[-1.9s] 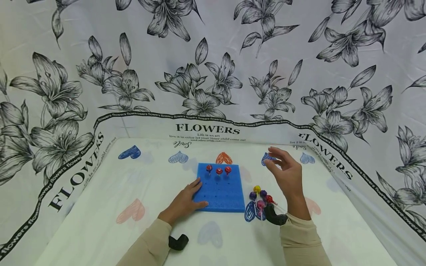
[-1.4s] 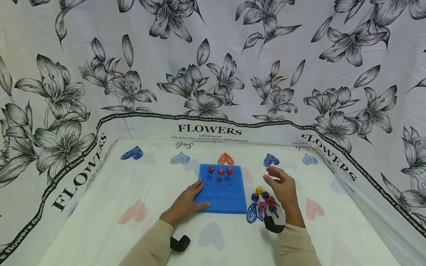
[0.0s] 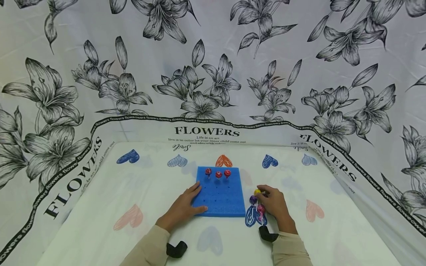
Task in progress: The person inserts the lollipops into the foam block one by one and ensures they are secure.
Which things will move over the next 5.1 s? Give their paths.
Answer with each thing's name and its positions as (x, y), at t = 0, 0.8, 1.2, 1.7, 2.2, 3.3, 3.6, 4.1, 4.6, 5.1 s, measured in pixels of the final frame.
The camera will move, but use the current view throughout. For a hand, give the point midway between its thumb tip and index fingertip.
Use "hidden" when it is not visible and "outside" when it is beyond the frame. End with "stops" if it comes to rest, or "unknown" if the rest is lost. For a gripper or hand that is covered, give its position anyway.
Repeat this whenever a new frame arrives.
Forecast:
yellow lollipop: (257, 192) (275, 176) (282, 171) (281, 166) (254, 163) (213, 171) (208, 174) (207, 177) stops
right hand: (253, 191) (273, 174) (280, 171) (281, 167) (253, 163) (208, 170) (204, 173) (201, 177) (199, 179) (198, 180)

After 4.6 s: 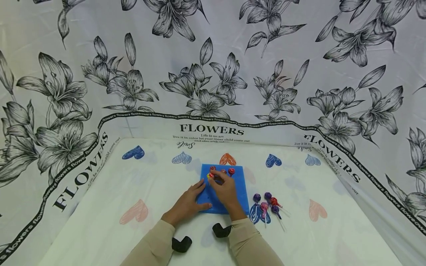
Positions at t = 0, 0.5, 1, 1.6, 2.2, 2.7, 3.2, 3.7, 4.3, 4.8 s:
purple lollipop: (268, 196) (268, 196) (268, 196) (268, 196) (268, 196) (268, 196) (268, 196) (268, 196) (268, 196) (277, 187)
right hand: (205, 176) (203, 177) (211, 167) (235, 158) (272, 161) (283, 167) (271, 181) (264, 189) (264, 192) (274, 184)

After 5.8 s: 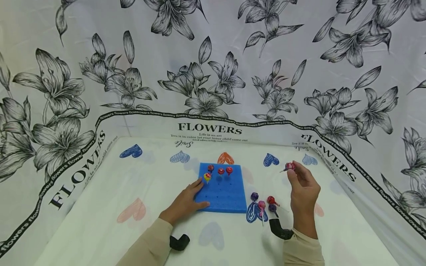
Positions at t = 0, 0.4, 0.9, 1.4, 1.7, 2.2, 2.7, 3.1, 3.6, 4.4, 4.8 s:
purple lollipop: (290, 167) (290, 156) (268, 149) (243, 150) (233, 156) (226, 164) (224, 170) (222, 173) (220, 176) stops
right hand: (288, 167) (289, 157) (268, 149) (242, 150) (231, 155) (223, 164) (219, 170) (217, 174) (216, 177) (227, 164) (239, 156)

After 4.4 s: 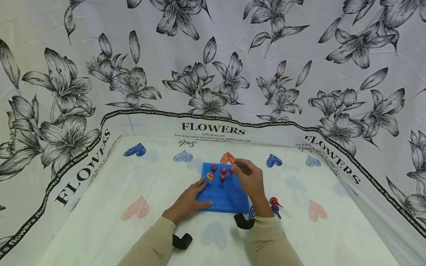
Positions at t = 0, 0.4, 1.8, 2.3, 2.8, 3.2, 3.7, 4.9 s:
purple lollipop: (257, 197) (257, 197) (257, 197) (257, 197) (258, 196) (258, 196) (265, 187) (271, 160)
right hand: (230, 164) (243, 156) (263, 177) (253, 186) (252, 192) (252, 192) (261, 186) (269, 160)

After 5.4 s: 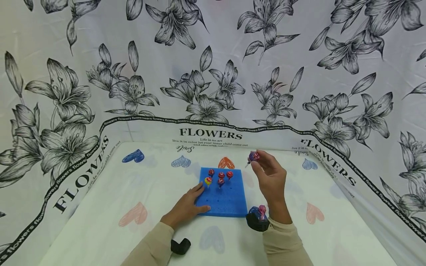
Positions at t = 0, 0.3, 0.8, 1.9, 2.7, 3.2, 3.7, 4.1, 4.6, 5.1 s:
purple lollipop: (254, 157) (244, 160) (238, 169) (233, 178) (229, 180) stops
right hand: (251, 157) (241, 161) (234, 169) (229, 179) (232, 179) (250, 167) (274, 169) (277, 180) (269, 193) (267, 201)

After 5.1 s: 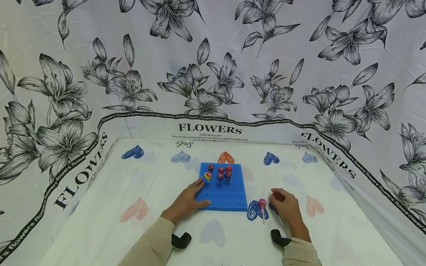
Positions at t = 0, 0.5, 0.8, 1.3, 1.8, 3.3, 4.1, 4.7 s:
red lollipop: (272, 197) (279, 188) (280, 183) (277, 170) (268, 158) (215, 179) (210, 186) (208, 190)
right hand: (267, 195) (273, 187) (276, 181) (274, 170) (267, 158) (211, 179) (204, 188) (202, 191)

